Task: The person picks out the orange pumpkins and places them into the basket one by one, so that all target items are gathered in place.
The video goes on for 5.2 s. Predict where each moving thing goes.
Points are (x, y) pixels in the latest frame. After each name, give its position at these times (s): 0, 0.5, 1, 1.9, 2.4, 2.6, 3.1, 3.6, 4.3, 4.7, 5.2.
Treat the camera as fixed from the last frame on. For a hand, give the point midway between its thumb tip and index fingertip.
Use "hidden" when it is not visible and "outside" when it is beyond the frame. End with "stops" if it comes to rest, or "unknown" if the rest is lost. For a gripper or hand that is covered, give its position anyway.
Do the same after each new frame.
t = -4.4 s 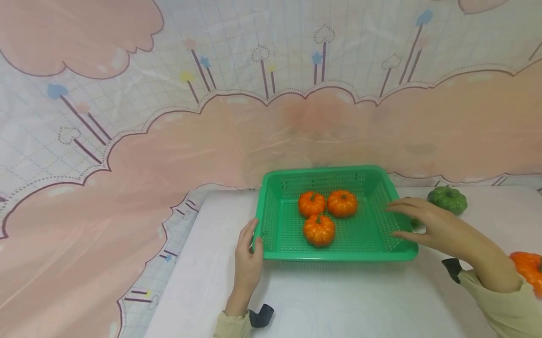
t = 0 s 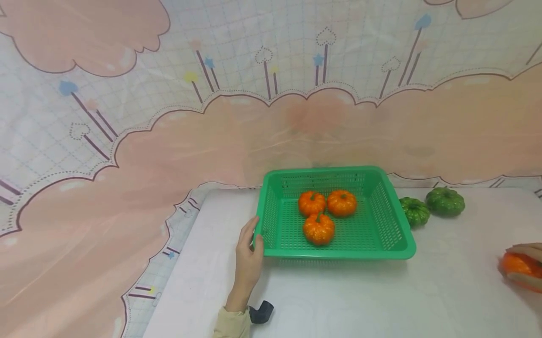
orange pumpkin: hidden hidden (503, 259) (477, 245) (461, 235) (453, 231) (442, 223) (428, 217) (413, 212) (403, 210) (387, 208)

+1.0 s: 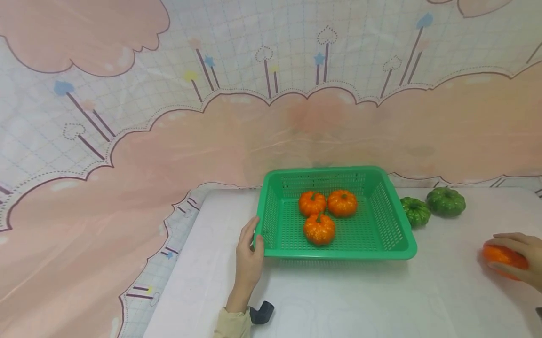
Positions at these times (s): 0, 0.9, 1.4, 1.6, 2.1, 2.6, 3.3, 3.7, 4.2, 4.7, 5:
orange pumpkin: (505, 259) (479, 245) (462, 235) (455, 231) (444, 223) (430, 217) (414, 212) (404, 210) (388, 207) (376, 208) (370, 209)
right hand: (485, 256) (456, 246) (440, 236) (434, 231) (423, 223) (410, 218) (393, 215) (384, 214) (370, 212) (357, 212) (353, 213)

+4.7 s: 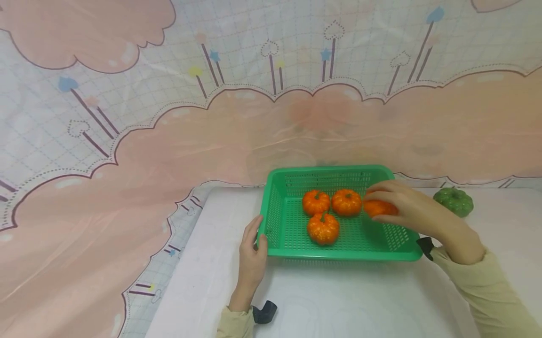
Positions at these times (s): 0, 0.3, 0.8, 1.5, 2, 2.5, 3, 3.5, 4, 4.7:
orange pumpkin: (382, 207) (375, 209) (368, 209) (358, 214) (354, 217) (352, 219) (351, 222) (351, 224) (352, 226) (354, 228)
right hand: (362, 211) (358, 213) (350, 213) (343, 217) (340, 220) (337, 222) (336, 225) stops

